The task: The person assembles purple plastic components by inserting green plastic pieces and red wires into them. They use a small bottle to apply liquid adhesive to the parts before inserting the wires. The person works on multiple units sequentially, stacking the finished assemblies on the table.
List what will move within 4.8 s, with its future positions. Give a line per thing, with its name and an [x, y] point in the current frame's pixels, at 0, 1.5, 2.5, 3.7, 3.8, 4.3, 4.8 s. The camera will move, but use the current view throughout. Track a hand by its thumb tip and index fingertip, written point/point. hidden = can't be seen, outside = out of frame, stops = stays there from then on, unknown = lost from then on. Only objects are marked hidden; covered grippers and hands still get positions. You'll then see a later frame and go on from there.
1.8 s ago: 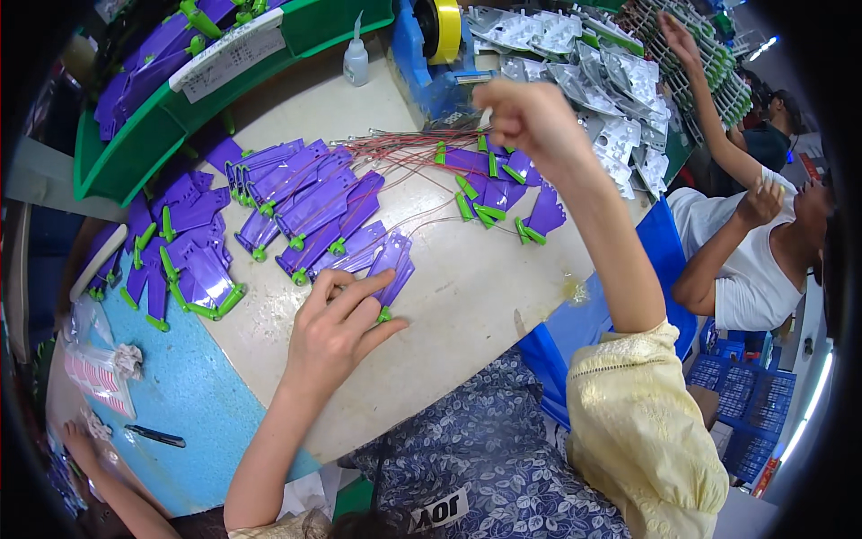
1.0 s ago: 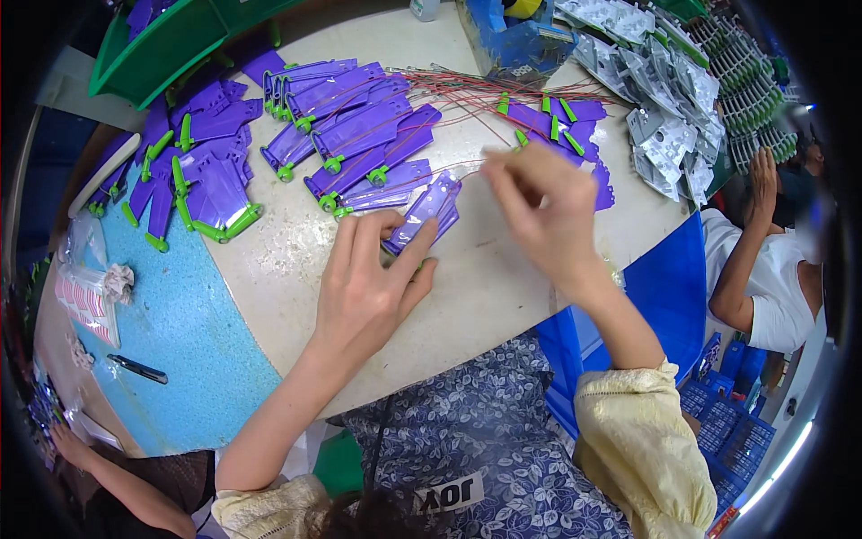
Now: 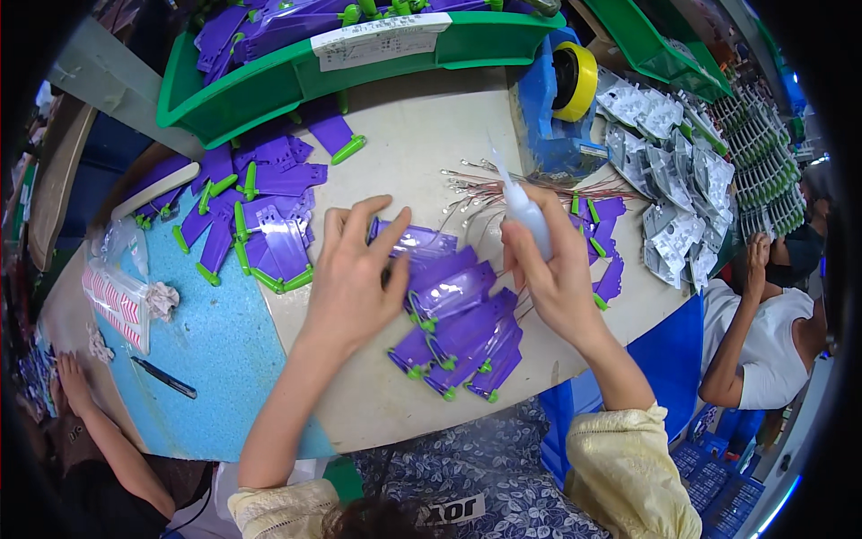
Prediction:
small translucent glue bottle: [525, 220] [497, 221] [546, 235] [500, 235] [514, 238] [538, 250] [512, 261]
purple wing shell with red wire: [411, 243] [404, 213] [392, 182] stops
purple wing shell with red wire: hidden hidden hidden [399, 234] [398, 234] [374, 209] [374, 209]
purple wing shell with red wire: hidden hidden hidden [403, 268] [403, 268] [405, 256] [411, 252]
left hand: [392, 252]/[409, 213] [392, 244]/[378, 182] [400, 294]/[412, 257] [385, 269]/[372, 240] [385, 270]/[370, 239] [381, 294]/[378, 279] [390, 282]/[381, 248]
right hand: [500, 224]/[500, 197] [475, 223]/[482, 222] [528, 238]/[525, 241] [481, 233]/[485, 240] [491, 241]/[493, 249] [527, 241]/[524, 260] [484, 258]/[494, 262]

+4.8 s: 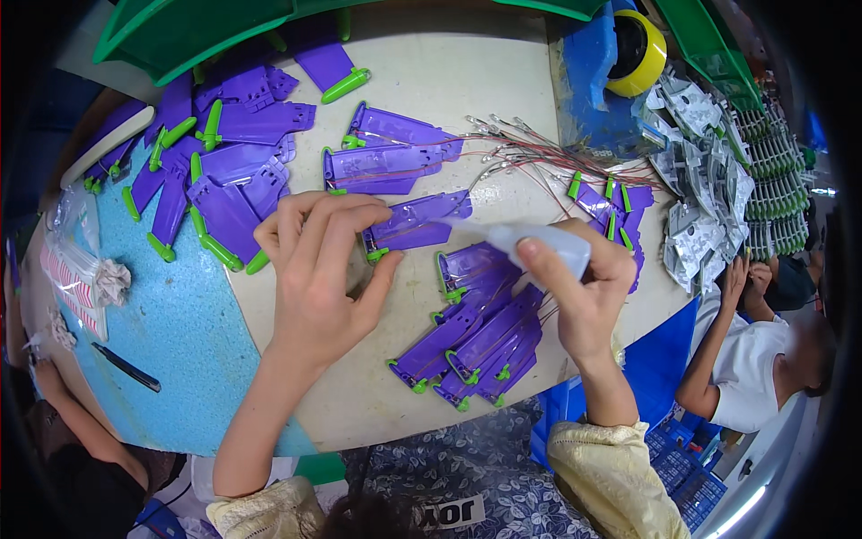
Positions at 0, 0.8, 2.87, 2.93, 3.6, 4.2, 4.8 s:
small translucent glue bottle: [545, 249] [545, 281] [565, 300] [545, 295] [551, 316] [571, 341] [585, 344]
purple wing shell with red wire: [418, 222] [388, 171] stops
purple wing shell with red wire: hidden [431, 246] [372, 202] stops
purple wing shell with red wire: hidden hidden [441, 281] [441, 282] [436, 254] stops
purple wing shell with red wire: hidden hidden hidden hidden [448, 301] [356, 288] [356, 288]
purple wing shell with red wire: hidden hidden hidden hidden hidden [442, 326] [427, 316]
left hand: [387, 257]/[380, 216] [401, 281]/[386, 265] [415, 314]/[397, 300] [407, 308]/[394, 293] [417, 326]/[406, 321] [418, 353]/[408, 344] [429, 364]/[421, 357]
right hand: [513, 241]/[519, 245] [520, 275]/[527, 274] [541, 294]/[543, 289] [519, 296]/[527, 289] [528, 316]/[535, 311] [543, 338]/[547, 337] [557, 344]/[558, 343]

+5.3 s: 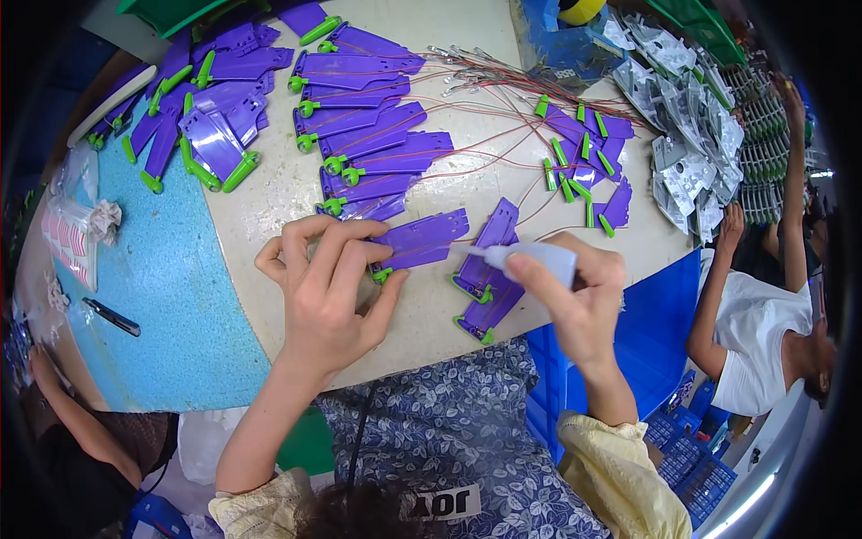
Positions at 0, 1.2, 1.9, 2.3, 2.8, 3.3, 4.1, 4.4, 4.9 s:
small translucent glue bottle: [539, 264] [549, 303] [550, 315] [501, 317] [503, 317] [479, 281] [414, 233] [462, 205] [516, 197]
purple wing shell with red wire: [366, 186] [366, 186] [366, 186] [366, 186] [366, 186] [366, 186] [366, 186] [366, 186] [310, 206]
purple wing shell with red wire: [420, 240] [375, 216] stops
purple wing shell with red wire: [493, 306] [433, 286] [430, 294] stops
left hand: [396, 277]/[386, 259] [410, 318]/[394, 312] [355, 310]/[338, 286] [298, 286]/[291, 266] [301, 284]/[296, 267] [304, 288]/[298, 270] [301, 289]/[298, 274] [285, 242]/[298, 215] [320, 242]/[352, 189]
right hand: [514, 261]/[523, 261] [519, 300]/[527, 298] [519, 319]/[527, 312] [465, 324]/[479, 316] [462, 322]/[476, 308] [429, 287]/[449, 267] [376, 242]/[394, 223] [413, 208]/[430, 203] [475, 193]/[485, 196]

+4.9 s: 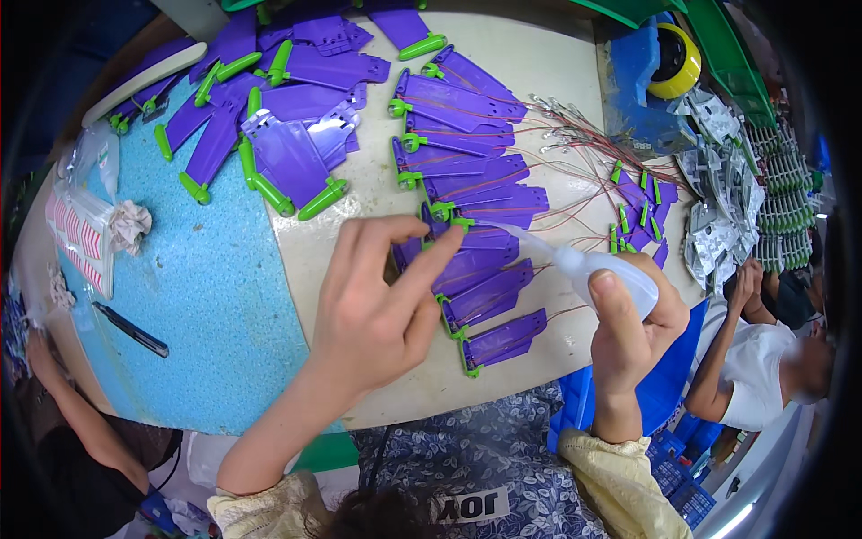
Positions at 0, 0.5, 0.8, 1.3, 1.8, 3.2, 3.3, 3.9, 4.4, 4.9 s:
small translucent glue bottle: [613, 280] [574, 257] [572, 240] [536, 199] [538, 152] [586, 80] [585, 51] [556, 31] stops
purple wing shell with red wire: [412, 253] [427, 282] [431, 275] stops
purple wing shell with red wire: [504, 341] [504, 341] [504, 341] [504, 341] [504, 341] [504, 341] [504, 341] [528, 339] [551, 373] [552, 382]
purple cover with green tip: hidden hidden hidden hidden hidden hidden hidden [653, 191] [561, 380] [546, 363]
left hand: [404, 283]/[450, 237] [412, 311]/[458, 264] [381, 288]/[419, 247] [361, 263]/[393, 224] [363, 263]/[395, 223] [350, 260]/[376, 227] [352, 252]/[377, 222] [469, 371]/[475, 330] [516, 393]/[502, 328] [522, 375]/[524, 321]
right hand: [582, 273]/[582, 271] [543, 257]/[553, 254] [529, 238]/[544, 234] [497, 200]/[512, 194] [502, 151]/[515, 154] [568, 76]/[565, 72] [562, 57]/[571, 39] [656, 199]/[652, 176] [567, 387]/[566, 382] [532, 382]/[530, 341]

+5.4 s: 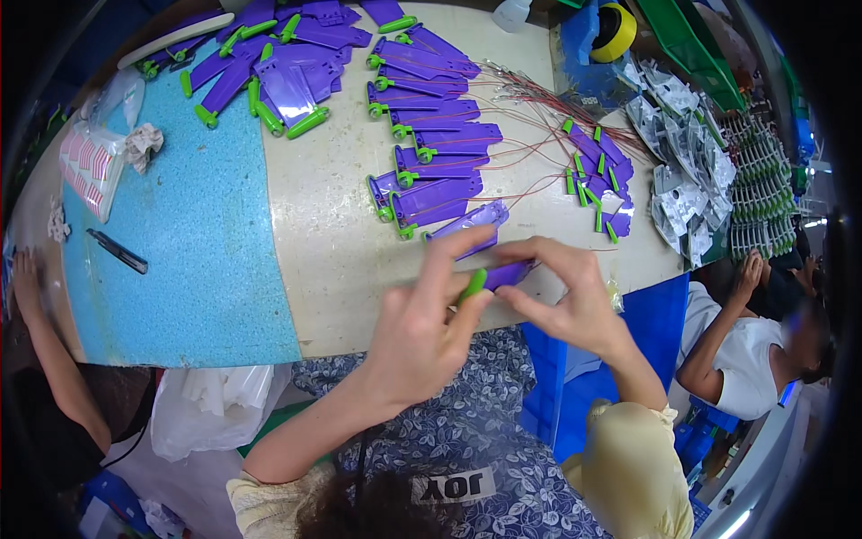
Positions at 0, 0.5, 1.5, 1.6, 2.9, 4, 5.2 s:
purple wing shell with red wire: [436, 197] [436, 197] [436, 197] [436, 197] [436, 197] [436, 197] [444, 234]
purple wing shell with red wire: [469, 229] [469, 229] [459, 251] [458, 253] [477, 302] [480, 292] hidden
purple wing shell with red wire: [501, 278] [494, 290] [445, 299] [446, 301] [395, 295] hidden hidden
purple cover with green tip: [504, 278] [489, 291] [441, 303] [443, 305] [393, 296] hidden hidden
purple cover with green tip: hidden hidden [458, 251] [457, 252] [477, 299] [479, 292] hidden
left hand: [476, 293]/[474, 229] [503, 284]/[501, 289] [419, 329]/[415, 323] [417, 330]/[414, 322] [387, 325]/[388, 320] [495, 302]/[495, 287] [398, 313]/[402, 289]
right hand: [512, 281]/[506, 256] [593, 259]/[597, 259] [460, 244]/[453, 227] [462, 248]/[453, 228] [473, 301]/[473, 278] [549, 268]/[557, 251] [438, 232]/[434, 210]

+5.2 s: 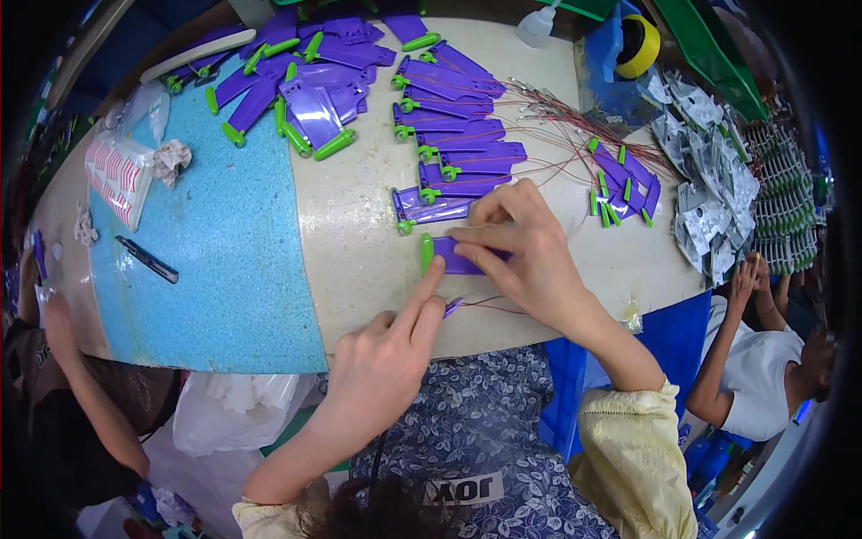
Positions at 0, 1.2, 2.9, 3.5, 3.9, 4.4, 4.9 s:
purple wing shell with red wire: [431, 206] [431, 206] [501, 278] [512, 286] [428, 241] hidden hidden
purple wing shell with red wire: [465, 183] [465, 183] [465, 183] [465, 183] [465, 183] [465, 183] [477, 224]
purple wing shell with red wire: [469, 256] [477, 315] hidden hidden hidden hidden hidden
purple cover with green tip: [465, 255] [475, 314] hidden hidden hidden hidden hidden
purple cover with green tip: hidden hidden [501, 278] [508, 286] [429, 241] hidden hidden
purple cover with green tip: hidden hidden hidden hidden hidden [623, 212] [483, 219]
left hand: [422, 329]/[427, 307] [499, 298]/[497, 310] [492, 297]/[479, 260] [512, 293]/[506, 277] [442, 238]/[432, 245] [440, 282]/[440, 265] [434, 315]/[434, 295]
right hand: [464, 252]/[460, 231] [587, 277]/[590, 273] [485, 297]/[512, 261] [556, 284]/[563, 259] [540, 231]/[547, 203] [625, 219]/[624, 197] [469, 216]/[465, 204]

